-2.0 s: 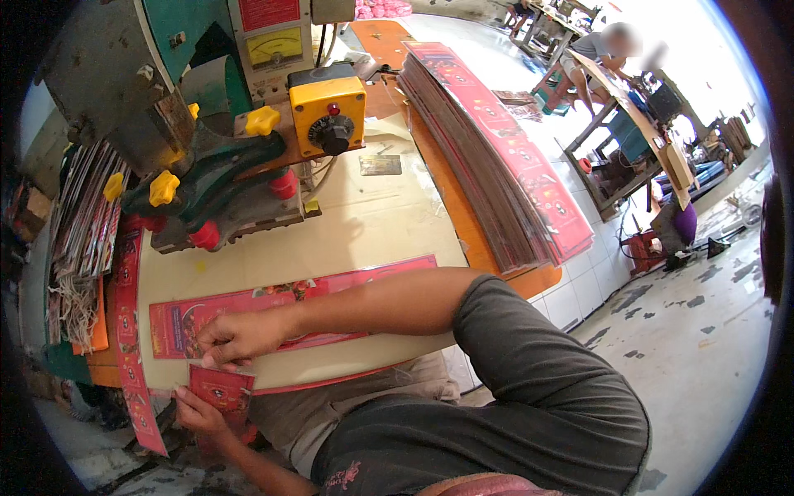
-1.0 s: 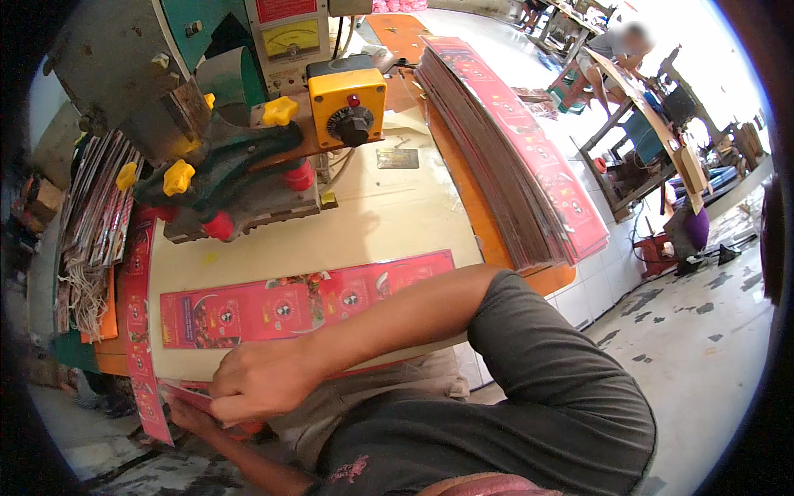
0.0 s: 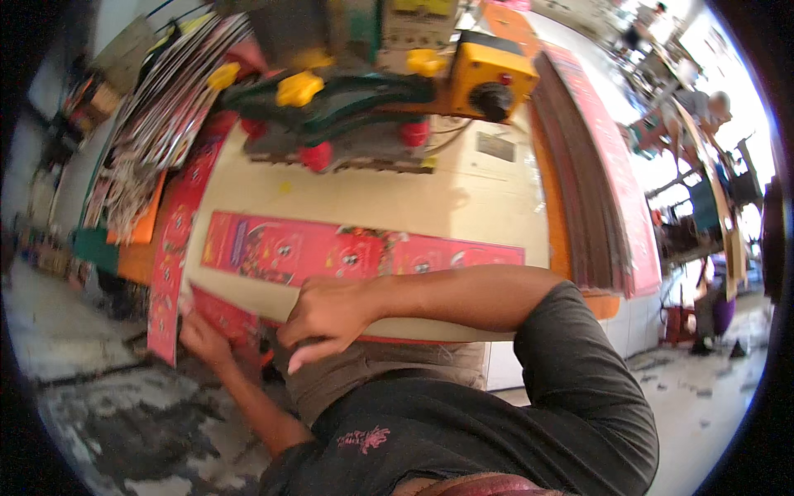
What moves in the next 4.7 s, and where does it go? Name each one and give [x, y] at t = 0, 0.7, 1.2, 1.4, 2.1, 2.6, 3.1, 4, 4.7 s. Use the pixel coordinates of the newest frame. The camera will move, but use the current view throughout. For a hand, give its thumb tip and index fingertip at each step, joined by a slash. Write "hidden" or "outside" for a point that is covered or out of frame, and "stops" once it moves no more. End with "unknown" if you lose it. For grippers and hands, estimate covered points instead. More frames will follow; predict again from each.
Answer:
red printed strip in clear plastic sleeve: [236, 337] [256, 313] [260, 313] [261, 313] [261, 314] [259, 310] stops
left hand: [186, 308]/[198, 307] [220, 245]/[231, 255] [228, 242]/[237, 252] [227, 241]/[238, 256] [227, 242]/[237, 260] [225, 243]/[236, 260] [224, 243]/[235, 261] [221, 247]/[226, 248] [225, 244]/[235, 260]
right hand: [301, 367]/[309, 341] [300, 217]/[280, 205] [299, 223]/[282, 219] [300, 221]/[289, 222] [295, 221]/[279, 219] [289, 223]/[290, 224] [286, 225]/[288, 225] [279, 228]/[283, 229] [294, 209]/[300, 229]

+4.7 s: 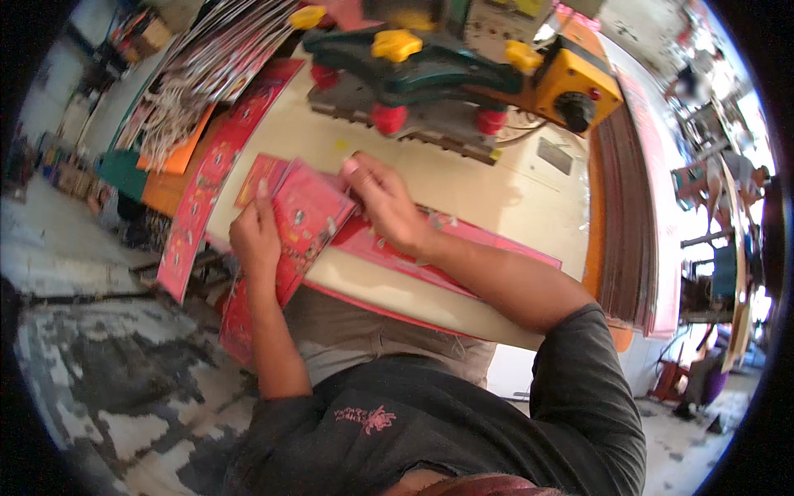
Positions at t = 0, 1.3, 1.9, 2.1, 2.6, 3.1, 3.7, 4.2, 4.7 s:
right hand: [351, 166]/[350, 188] [355, 158]/[347, 187] [336, 182]/[338, 181] [336, 183]/[342, 184] [331, 186]/[341, 185] [332, 195]/[345, 185] [330, 203]/[346, 186] stops

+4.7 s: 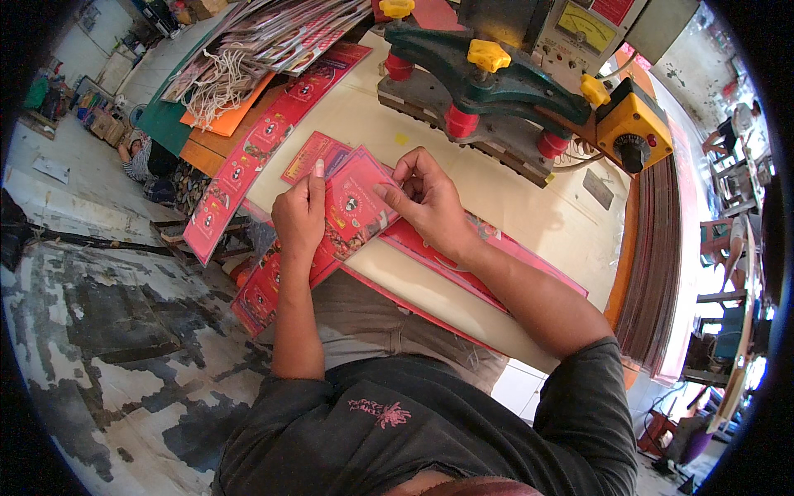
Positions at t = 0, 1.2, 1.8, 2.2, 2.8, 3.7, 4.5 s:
right hand: [381, 193]/[400, 179] [382, 191]/[405, 188] [380, 194]/[382, 157] [381, 196]/[378, 150] [380, 196]/[382, 149] [380, 199]/[379, 154] [373, 207]/[381, 146]

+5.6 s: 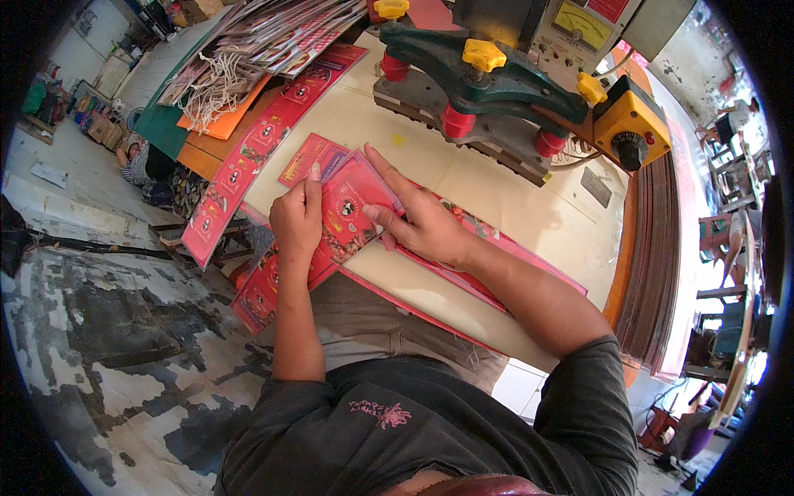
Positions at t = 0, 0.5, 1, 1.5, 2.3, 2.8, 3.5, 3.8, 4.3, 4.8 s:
right hand: [370, 215]/[370, 154] [372, 216]/[379, 150] [369, 224]/[371, 150] [370, 223]/[368, 152] [370, 222]/[366, 156] [371, 216]/[365, 152] [368, 214]/[375, 152] [372, 209]/[379, 161] [382, 202]/[388, 171] [374, 211]/[378, 147]

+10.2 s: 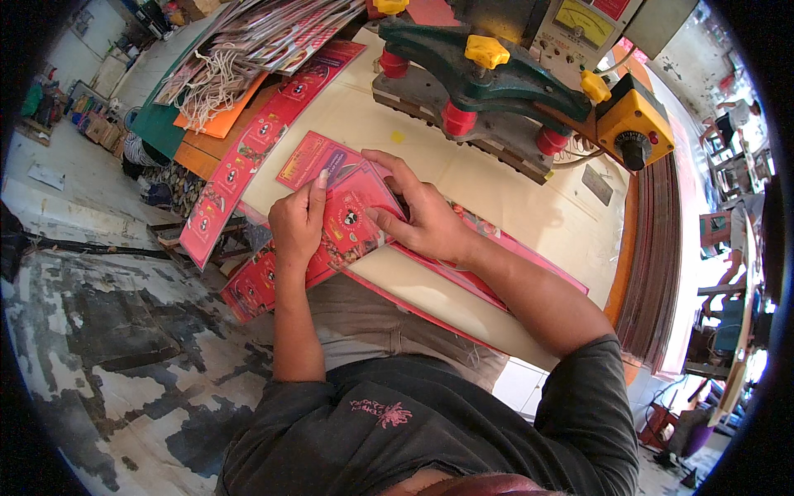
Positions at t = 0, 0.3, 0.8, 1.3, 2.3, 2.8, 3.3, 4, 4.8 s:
left hand: [323, 177]/[321, 195] [323, 178]/[322, 194] [323, 178]/[322, 191] [316, 182]/[316, 189] [299, 179]/[300, 173] [298, 181]/[303, 178] [300, 181]/[304, 181] [277, 411]/[288, 387] unknown
right hand: [374, 214]/[372, 156] [376, 214]/[372, 158] [376, 215]/[372, 158] [373, 212]/[375, 150] [361, 219]/[365, 202] [361, 225]/[368, 214] [360, 226]/[372, 217] [364, 214]/[377, 222] [371, 210]/[389, 225]

